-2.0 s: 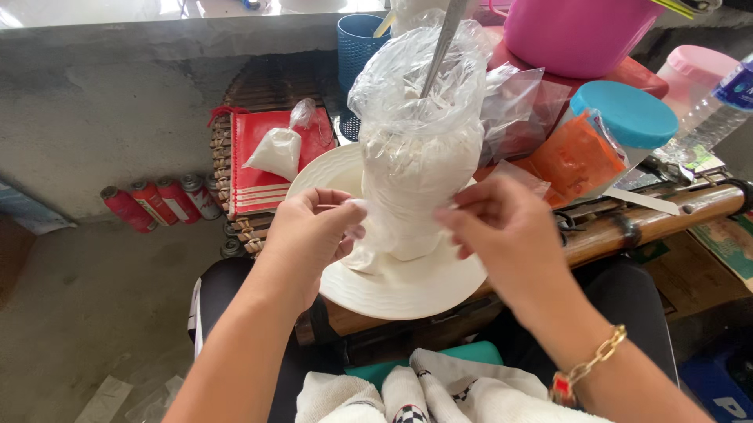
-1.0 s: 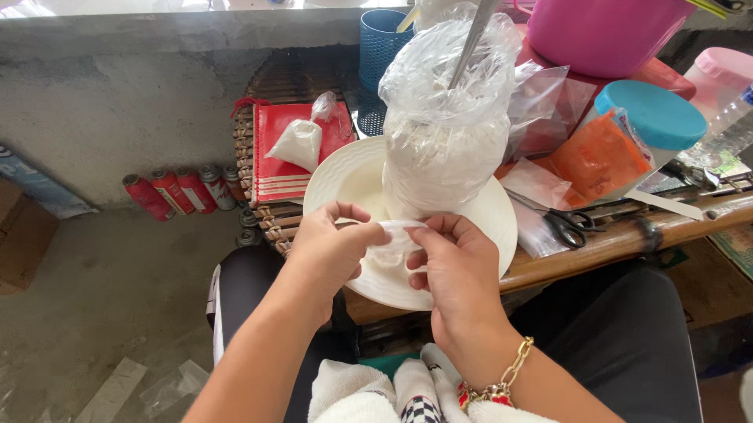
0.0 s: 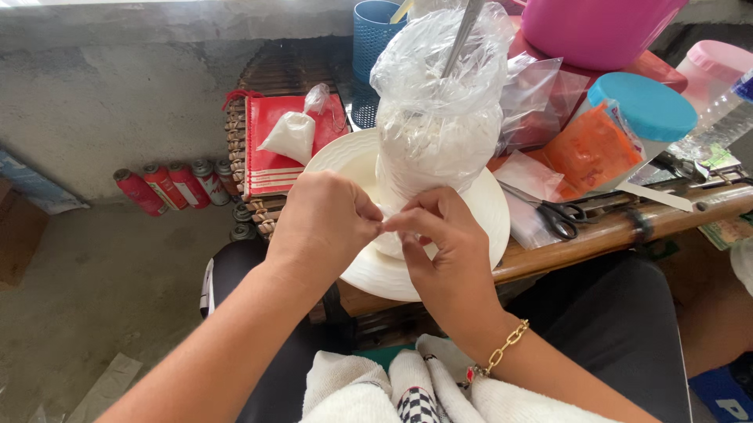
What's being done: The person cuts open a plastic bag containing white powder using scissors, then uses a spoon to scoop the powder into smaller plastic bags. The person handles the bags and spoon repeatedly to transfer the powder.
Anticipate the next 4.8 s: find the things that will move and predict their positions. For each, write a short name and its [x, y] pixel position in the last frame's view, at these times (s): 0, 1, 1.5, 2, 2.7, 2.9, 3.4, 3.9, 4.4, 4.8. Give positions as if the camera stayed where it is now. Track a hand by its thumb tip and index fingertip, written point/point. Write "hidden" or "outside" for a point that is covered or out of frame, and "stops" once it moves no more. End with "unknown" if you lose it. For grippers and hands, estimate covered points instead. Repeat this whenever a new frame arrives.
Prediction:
small clear plastic bag: [389, 239] [372, 228] [372, 229] [369, 228] [371, 228] [370, 228] [369, 228] stops
metal spoon: [461, 36] [461, 36] [461, 36] [464, 28] [488, 39] [509, 44] [531, 39] [536, 24] [547, 15] [559, 8]
left hand: [375, 225]/[375, 214] [350, 226]/[352, 210] [358, 218]/[353, 208] [354, 212]/[351, 208] [355, 211]/[353, 205] [353, 210]/[352, 205] [353, 211]/[348, 204] [352, 211]/[349, 207] [345, 198]/[328, 196] [341, 199]/[334, 203]
right hand: [399, 235]/[390, 227] [391, 248]/[364, 211] [388, 249]/[376, 234] outside outside/[515, 6] outside outside outside outside outside

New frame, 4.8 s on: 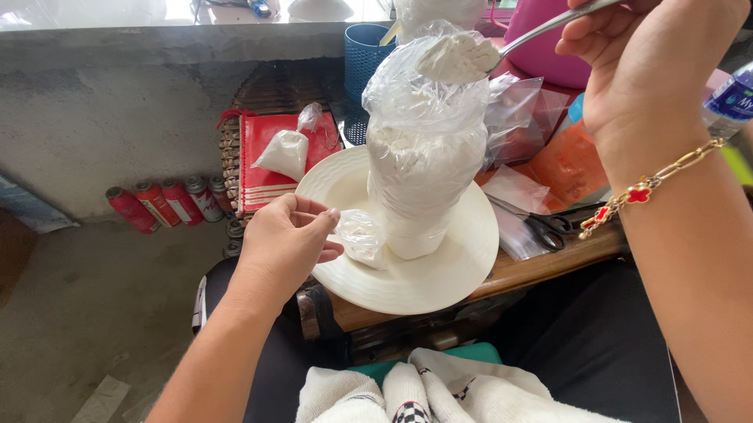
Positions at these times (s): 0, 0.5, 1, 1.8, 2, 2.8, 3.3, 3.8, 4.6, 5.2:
metal spoon: [538, 32] [559, 35] [502, 177] [457, 203] [451, 201] [396, 191] [378, 195] [400, 194] [485, 193] [482, 37]
left hand: [337, 211]/[329, 215] [304, 207]/[324, 217] [350, 227]/[350, 238] [348, 237]/[356, 249] [347, 237]/[355, 249] [346, 235]/[356, 250] [345, 236]/[355, 247] [341, 232]/[343, 248] [319, 245]/[318, 226] [329, 251]/[319, 225]
right hand: outside outside/[670, 16] [606, 123]/[583, 119] [520, 161]/[506, 162] [506, 161]/[490, 162] [409, 146]/[398, 146] [378, 181]/[361, 162] [407, 174]/[388, 155] [535, 151]/[519, 128] outside/[481, 16]

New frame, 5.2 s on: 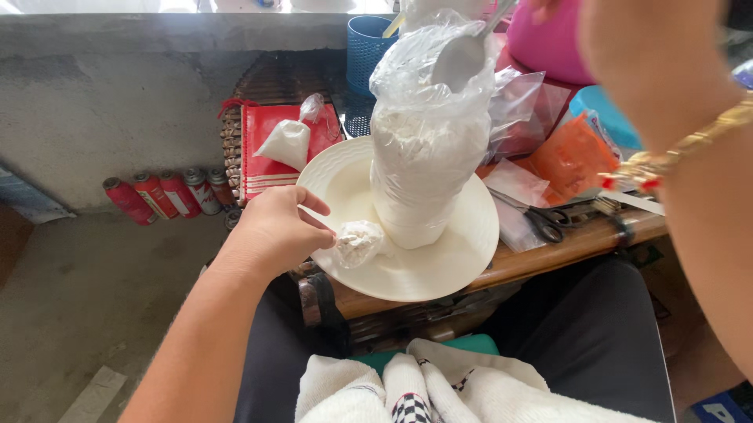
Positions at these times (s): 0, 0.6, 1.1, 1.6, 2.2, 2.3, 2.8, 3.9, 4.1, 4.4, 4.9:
small clear plastic bag: [358, 242] [356, 237] [363, 240] [375, 226] [373, 231] [372, 233] [374, 231] [370, 237] [374, 237] [372, 230] [379, 230]
metal spoon: [491, 26] [470, 53] stops
left hand: [331, 241]/[321, 215] [330, 239]/[319, 213] [337, 246]/[325, 214] [343, 207]/[328, 181] [355, 206]/[346, 196] [348, 214]/[333, 200] [370, 225]/[337, 224] [350, 226]/[355, 216] [352, 228]/[362, 226] [357, 229]/[362, 206] [356, 217]/[345, 209]
right hand: outside/[489, 6] [431, 212]/[423, 226] [381, 236]/[386, 247] [394, 209]/[399, 224] [386, 251]/[391, 248] [388, 245]/[394, 243] [394, 231]/[406, 238] [390, 256]/[391, 244] [393, 251]/[399, 240] [392, 248]/[399, 235] [506, 126]/[499, 137]

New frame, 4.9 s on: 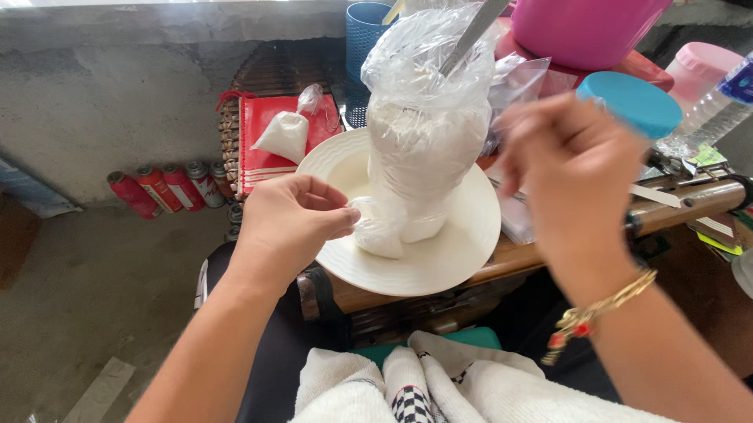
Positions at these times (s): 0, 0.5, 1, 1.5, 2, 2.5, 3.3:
metal spoon: [466, 42] [463, 24] [485, 36] [516, 37] [521, 50] [551, 31] [527, 203]
left hand: [354, 214]/[343, 205] [352, 204]/[342, 202] [350, 206]/[340, 203] [348, 206]/[339, 203] [348, 206]/[340, 206] [346, 202]/[342, 207] [369, 223]/[356, 210]
right hand: [508, 118]/[500, 129] outside outside/[495, 1] outside [592, 11]/[577, 7] outside [616, 174]/[606, 170]

